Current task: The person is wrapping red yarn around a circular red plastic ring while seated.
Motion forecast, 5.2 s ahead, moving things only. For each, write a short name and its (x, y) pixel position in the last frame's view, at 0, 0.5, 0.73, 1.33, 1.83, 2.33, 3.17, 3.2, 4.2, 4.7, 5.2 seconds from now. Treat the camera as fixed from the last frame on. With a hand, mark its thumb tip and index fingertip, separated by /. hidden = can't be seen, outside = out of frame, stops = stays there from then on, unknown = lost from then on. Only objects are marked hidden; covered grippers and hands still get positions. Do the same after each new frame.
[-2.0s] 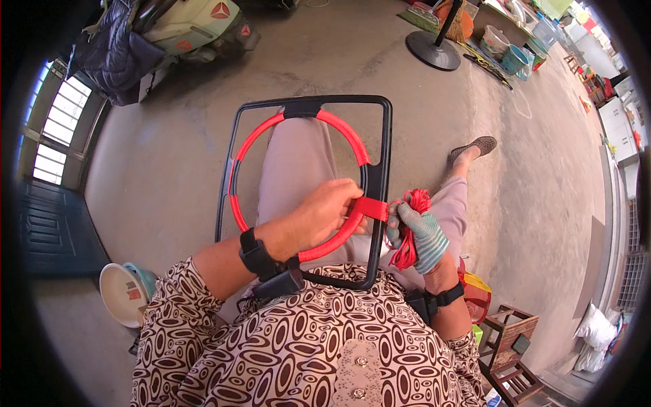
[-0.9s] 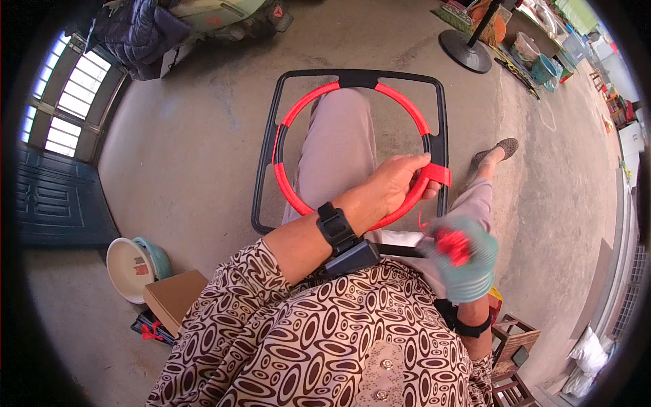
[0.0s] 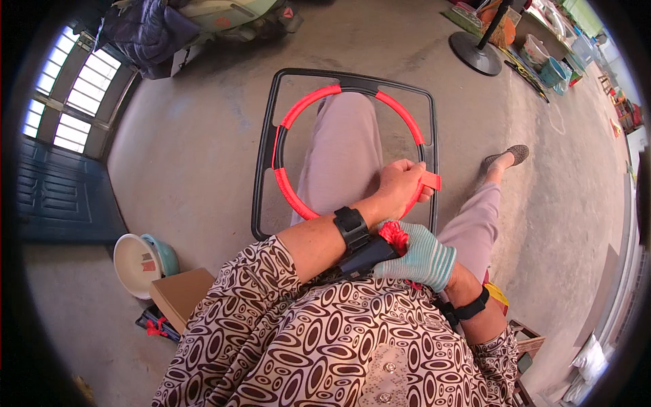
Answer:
black square frame with red-wrapped ring: (350, 161) (347, 156) (351, 161) (365, 162) (367, 167) (374, 168) (375, 164) (375, 165) (366, 164) stops
bundle of red yarn: (396, 241) (394, 233) (422, 223) (443, 239) (450, 248) (455, 249) (452, 247) (453, 248) (445, 247) stops
left hand: (423, 162)/(424, 173) (422, 183)/(417, 190) (425, 179)/(419, 184) (354, 174)/(347, 187) (251, 286)/(242, 282) (274, 342)/(267, 346) (255, 313)/(248, 320) (259, 318)/(252, 325) (266, 335)/(269, 337) (237, 313)/(237, 319) (229, 280)/(235, 286)
right hand: (374, 272)/(370, 239) (376, 257)/(369, 238) (414, 230)/(414, 207) (437, 220)/(430, 217) (446, 225)/(443, 223) (451, 229)/(449, 224) (448, 227)/(446, 222) (447, 227)/(446, 222) (440, 224)/(437, 221) (437, 226)/(434, 224) (435, 227)/(432, 222)

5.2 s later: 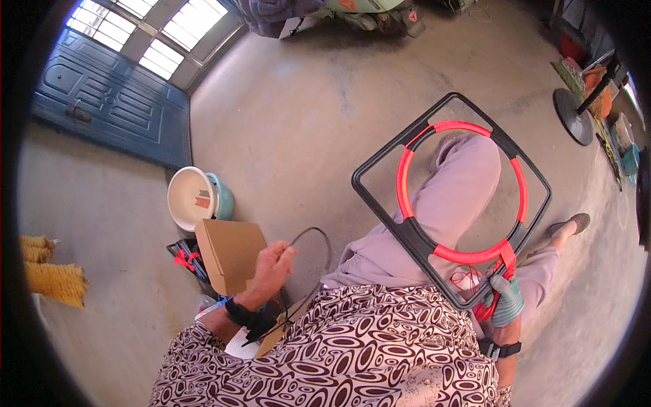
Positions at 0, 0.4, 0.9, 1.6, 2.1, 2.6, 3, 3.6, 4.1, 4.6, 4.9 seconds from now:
black square frame with red-wrapped ring: (459, 194) (461, 195) (459, 192) (460, 197) (446, 198) (450, 201) (451, 204) (448, 202) (442, 196) (445, 199) (439, 197)
bundle of red yarn: (492, 297) (490, 299) (489, 294) (498, 294) (514, 288) (541, 263) (499, 220) (554, 295) (543, 319) (517, 280) (502, 301)
left hand: (289, 251)/(292, 259) (302, 292)/(297, 291) (329, 228)/(324, 235) (497, 214)/(487, 226) (481, 234)/(479, 246) (485, 224)/(487, 242) (486, 227)/(494, 227) (487, 241)/(483, 251) (484, 235)/(484, 237) (489, 239)/(485, 241) (482, 231)/(477, 240)
right hand: (495, 278)/(493, 272) (492, 278)/(489, 274) (490, 274)/(484, 272) (485, 288)/(484, 283) (515, 280)/(517, 268) (538, 273)/(550, 258) (521, 261)/(527, 248) (568, 319)/(566, 300) (555, 310)/(553, 302) (507, 270)/(502, 276) (504, 297)/(507, 281)

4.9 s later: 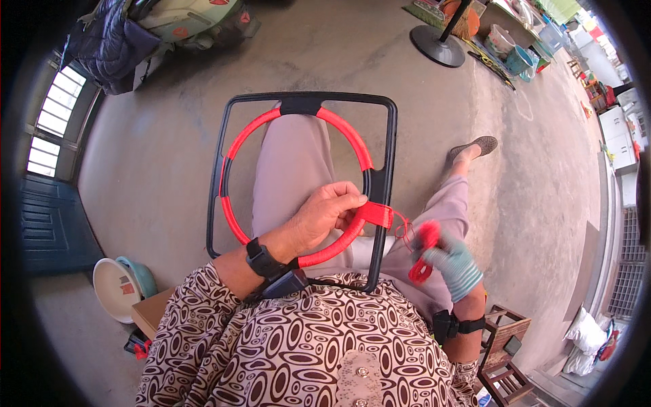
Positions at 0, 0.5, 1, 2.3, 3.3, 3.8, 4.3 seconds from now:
bundle of red yarn: (425, 249) (348, 192) (426, 205) (433, 221) (373, 189) (352, 179) (525, 246)
left hand: (362, 197)/(362, 208) (360, 195)/(361, 188) (361, 192)/(360, 188) (372, 194)/(375, 203) (360, 184)/(370, 187) (364, 193)/(373, 192) (367, 191)/(372, 187)
right hand: (424, 245)/(420, 228) (400, 193)/(416, 171) (436, 215)/(445, 200) (460, 190)/(450, 206) (404, 198)/(401, 184) (388, 211)/(381, 204) (541, 234)/(534, 227)

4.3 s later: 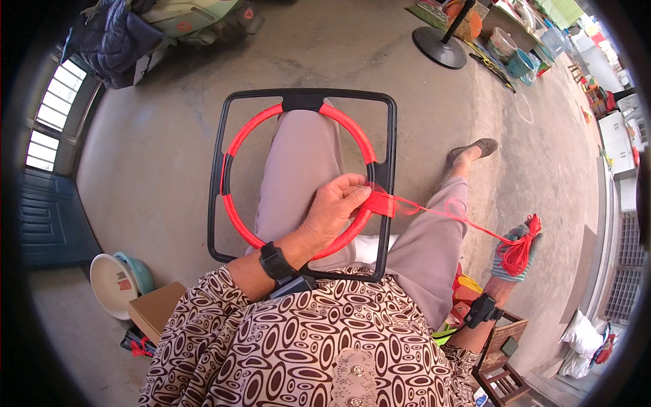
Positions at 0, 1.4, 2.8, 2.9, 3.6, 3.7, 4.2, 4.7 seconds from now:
bundle of red yarn: (521, 246) (416, 207) (414, 208) (417, 214) (403, 226) (414, 225) (427, 219) (457, 202)
left hand: (365, 189)/(371, 185) (374, 197)/(372, 193) (362, 185)/(363, 181) (360, 183)/(363, 182) (362, 182)/(367, 184) (362, 183)/(367, 185) (371, 190)/(373, 194) (373, 191)/(373, 200)
right hand: (537, 235)/(530, 228) (400, 203)/(398, 212) (427, 210)/(432, 202) (433, 214)/(437, 208) (404, 201)/(392, 209) (413, 203)/(404, 216) (455, 190)/(443, 205) (452, 191)/(456, 186)

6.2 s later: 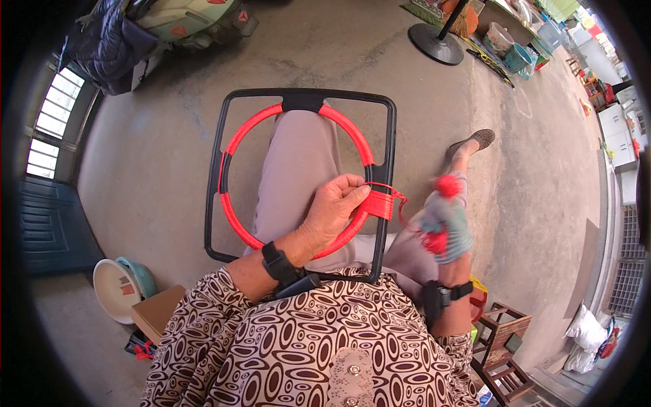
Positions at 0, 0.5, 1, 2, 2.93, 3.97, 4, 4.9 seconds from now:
bundle of red yarn: (440, 214) (451, 208) (415, 212) (423, 223) (353, 199) (497, 232) (489, 230) (422, 217)
left hand: (366, 189)/(369, 188) (367, 190)/(368, 189) (372, 191)/(372, 193) (372, 197)/(372, 207) (364, 201)/(367, 196) (365, 187)/(367, 195) (365, 187)/(367, 194) (368, 200)/(367, 207)
right hand: (455, 194)/(442, 191) (454, 186)/(451, 185) (407, 205)/(406, 214) (418, 208)/(414, 209) (384, 202)/(398, 174) (501, 212)/(496, 210) (491, 206)/(487, 203) (431, 193)/(424, 208)

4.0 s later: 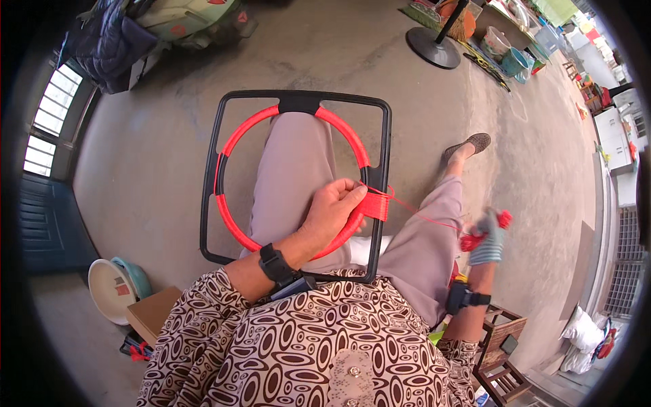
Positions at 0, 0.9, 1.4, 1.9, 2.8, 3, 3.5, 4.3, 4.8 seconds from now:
bundle of red yarn: (485, 232) (419, 219) (439, 206) (354, 179) (353, 185) (349, 186) (369, 194) (398, 206) (452, 207)
right hand: (487, 208)/(483, 206) (428, 195)/(420, 211) (428, 194)/(432, 191) (402, 199)/(396, 196) (418, 173)/(415, 161) (409, 134)/(394, 130) (441, 141)/(441, 134) (394, 218)/(393, 199) (483, 221)/(471, 205)

